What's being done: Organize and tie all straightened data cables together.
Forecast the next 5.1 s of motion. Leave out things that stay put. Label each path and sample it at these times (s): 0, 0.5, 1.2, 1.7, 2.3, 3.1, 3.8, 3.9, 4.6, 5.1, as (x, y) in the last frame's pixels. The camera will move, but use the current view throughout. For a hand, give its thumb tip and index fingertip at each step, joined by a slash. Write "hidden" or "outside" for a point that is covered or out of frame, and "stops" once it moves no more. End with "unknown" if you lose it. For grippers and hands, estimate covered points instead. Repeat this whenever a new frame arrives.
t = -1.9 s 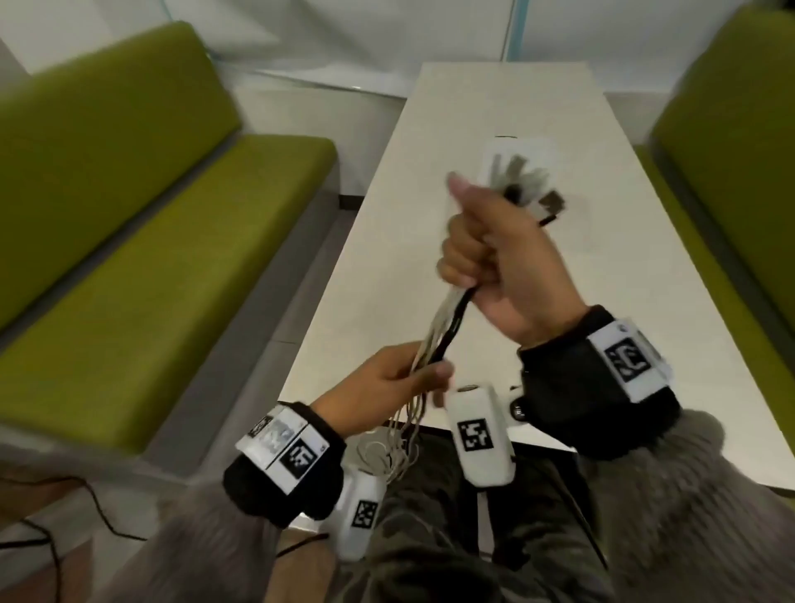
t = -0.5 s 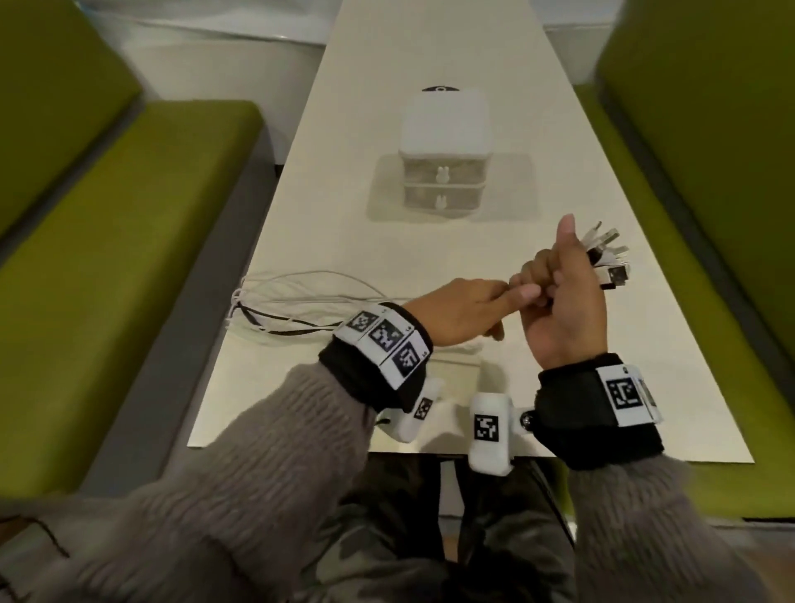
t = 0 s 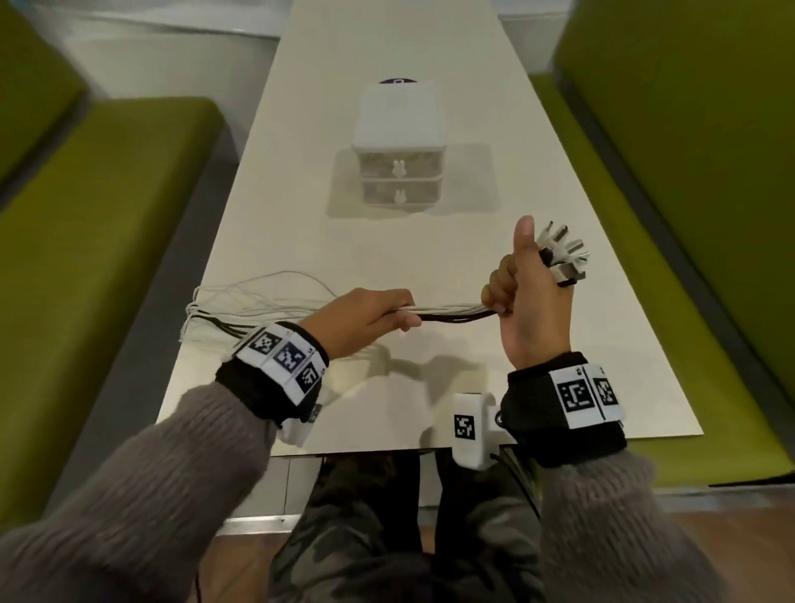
bundle of white and black data cables: (453, 312) (426, 322) (399, 308) (397, 294) (377, 314) (395, 284) (362, 258) (365, 257) (388, 244) (408, 233)
left hand: (418, 314)/(400, 327) (397, 305)/(370, 309) (391, 308)/(377, 321) (385, 295)/(390, 249) (290, 303)/(289, 293) (328, 273)/(306, 311) (324, 255)/(356, 275) (333, 256)/(350, 279) (351, 279)/(341, 242) (311, 301)/(304, 305)
right hand: (526, 219)/(534, 274) (401, 292)/(444, 303) (374, 324)/(387, 310) (391, 308)/(412, 328) (398, 328)/(424, 340) (404, 303)/(431, 300) (305, 248)/(331, 280) (304, 242)/(318, 274) (350, 225)/(348, 233) (401, 182)/(385, 214)

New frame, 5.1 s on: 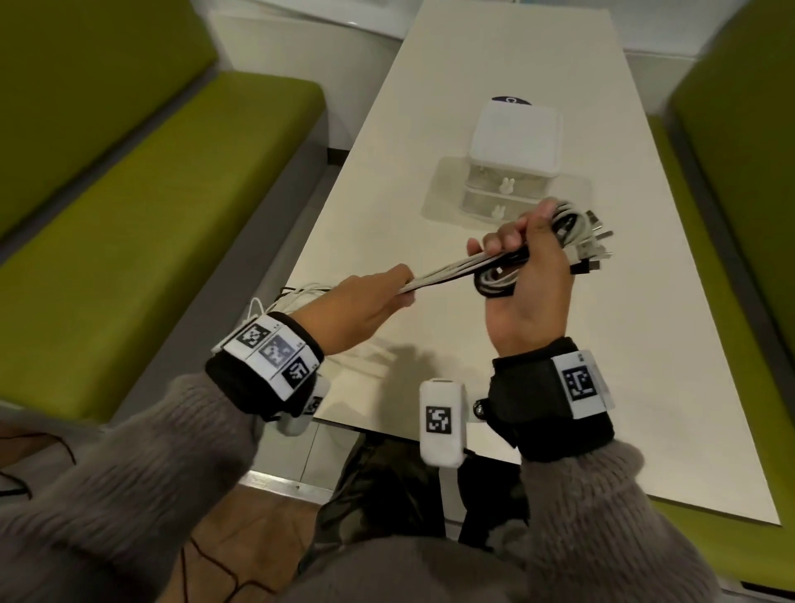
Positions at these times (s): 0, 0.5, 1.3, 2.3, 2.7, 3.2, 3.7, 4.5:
bundle of white and black data cables: (528, 251) (541, 248) (565, 265) (425, 313) (429, 284) (478, 264) (480, 252) (485, 264)
left hand: (415, 292)/(405, 294) (497, 294)/(493, 251) (420, 312)/(379, 331) (443, 276)/(390, 286) (450, 254)/(391, 269) (408, 279)/(389, 271) (418, 279)/(416, 283) (387, 309)/(360, 228)
right hand: (535, 203)/(517, 230) (541, 201)/(518, 233) (560, 208)/(558, 244) (380, 312)/(381, 297) (387, 289)/(401, 304) (438, 260)/(462, 281) (445, 251)/(461, 272) (460, 262)/(475, 289)

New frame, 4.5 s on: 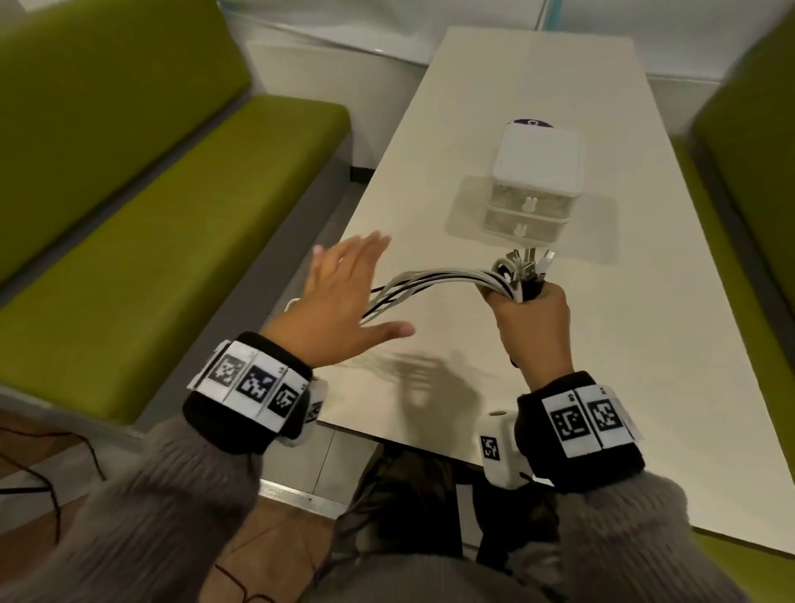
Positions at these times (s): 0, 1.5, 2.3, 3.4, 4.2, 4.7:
bundle of white and black data cables: (509, 280) (491, 282) (530, 280) (548, 247) (546, 250) (454, 303)
left hand: (413, 321)/(388, 242) (466, 310)/(448, 325) (456, 315)/(442, 330) (478, 327)/(483, 285) (400, 311)/(387, 320) (445, 273)/(417, 286)
right hand: (484, 277)/(499, 304) (446, 274)/(459, 277) (514, 244)/(493, 249) (517, 210)/(519, 242) (500, 232)/(521, 250) (399, 318)/(437, 285)

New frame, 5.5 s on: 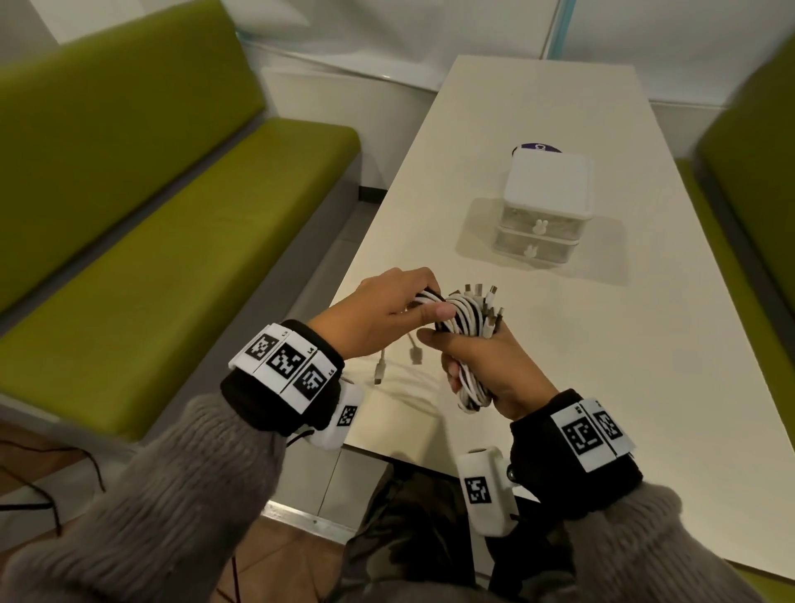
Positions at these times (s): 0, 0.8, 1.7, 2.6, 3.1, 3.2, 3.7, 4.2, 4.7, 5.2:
bundle of white and black data cables: (468, 329) (520, 300) (498, 300) (570, 291) (585, 279) (578, 278) (525, 301) (466, 315) (459, 315) (507, 310)
left hand: (462, 304)/(434, 307) (452, 295)/(453, 328) (466, 328)/(473, 312) (453, 350)/(452, 353) (446, 314)/(454, 331) (464, 306)/(476, 346) (409, 267)/(412, 283) (426, 265)/(443, 286) (433, 267)/(469, 270) (432, 287)/(446, 321)
right hand: (424, 332)/(425, 329) (482, 281)/(497, 306) (457, 291)/(469, 292) (531, 267)/(539, 274) (551, 247)/(567, 256) (538, 247)/(546, 257) (481, 279)/(487, 296) (418, 314)/(438, 292) (422, 327)/(430, 303) (471, 309)/(481, 304)

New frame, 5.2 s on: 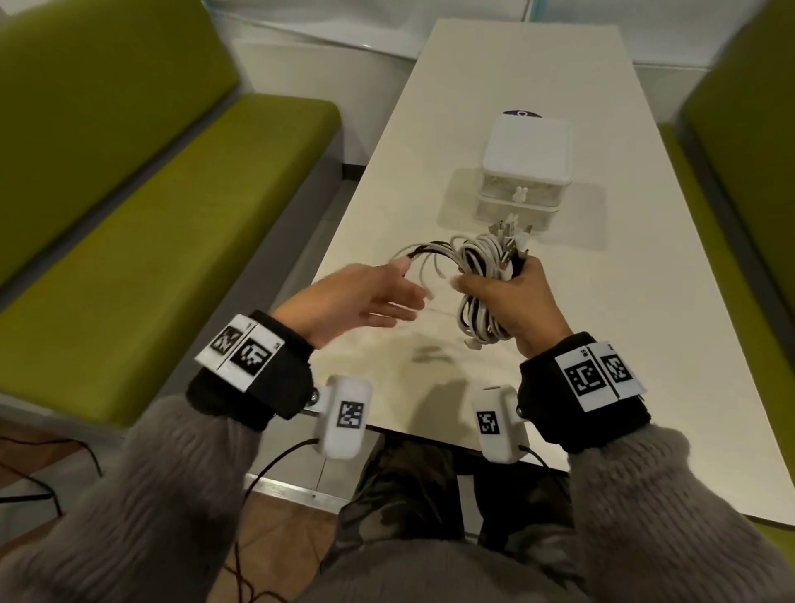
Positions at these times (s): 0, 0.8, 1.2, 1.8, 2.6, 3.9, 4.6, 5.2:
bundle of white and black data cables: (484, 276) (488, 248) (489, 242) (484, 245) (584, 250) (475, 296) (500, 289) (560, 286)
left hand: (409, 256)/(425, 289) (414, 219)/(422, 263) (457, 226)/(486, 232) (525, 301)/(471, 225) (383, 287)/(367, 317) (437, 248)/(447, 264) (452, 300)/(480, 282) (419, 293)/(409, 305)
right hand: (449, 277)/(460, 271) (445, 238)/(460, 228) (443, 238)/(457, 224) (444, 240)/(447, 239) (541, 237)/(550, 245) (438, 289)/(445, 276) (463, 267)/(472, 260) (520, 275)/(532, 268)

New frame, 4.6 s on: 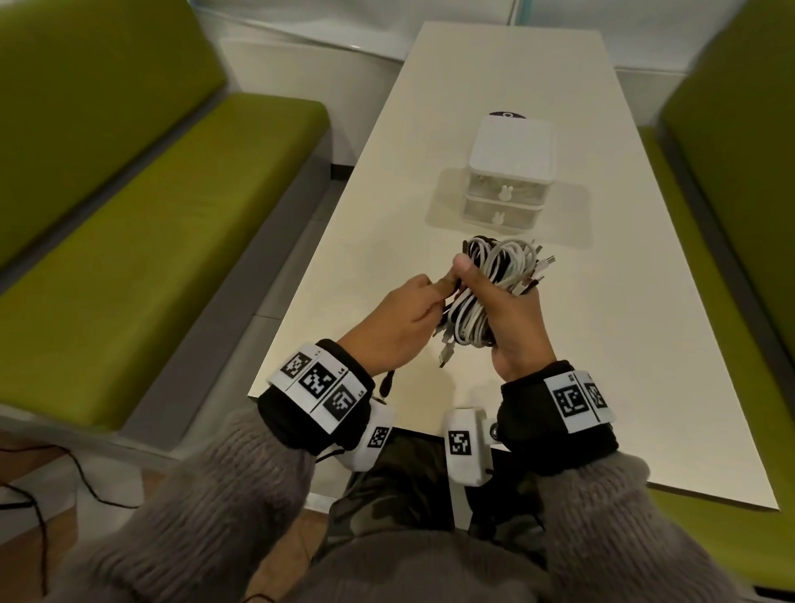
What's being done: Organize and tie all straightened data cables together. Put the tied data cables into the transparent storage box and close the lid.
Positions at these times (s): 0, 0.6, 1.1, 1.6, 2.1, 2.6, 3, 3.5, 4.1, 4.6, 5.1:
bundle of white and black data cables: (487, 283) (544, 280) (474, 282) (435, 292) (404, 288) (399, 257) (384, 259) (400, 268) (463, 238) (473, 234) (473, 229)
transparent drawer storage box with white top: (511, 172) (511, 172) (511, 172) (511, 172) (511, 172) (511, 172) (511, 172) (505, 186) (495, 258) stops
left hand: (440, 295)/(467, 278) (408, 288)/(398, 299) (466, 270)/(446, 254) (483, 307)/(471, 284) (431, 291)/(434, 287) (436, 268)/(433, 256) (413, 272)/(405, 266) (431, 288)/(424, 280) (476, 274)/(465, 243) (464, 268)/(456, 236) (464, 263)/(458, 229)
right hand: (451, 262)/(460, 256) (507, 270)/(517, 263) (442, 276)/(438, 262) (440, 228)/(407, 248) (409, 210)/(377, 258) (407, 194)/(385, 226) (473, 183)/(502, 151) (497, 201)/(489, 174) (529, 298)/(547, 268) (485, 314)/(480, 321) (481, 366)/(473, 373)

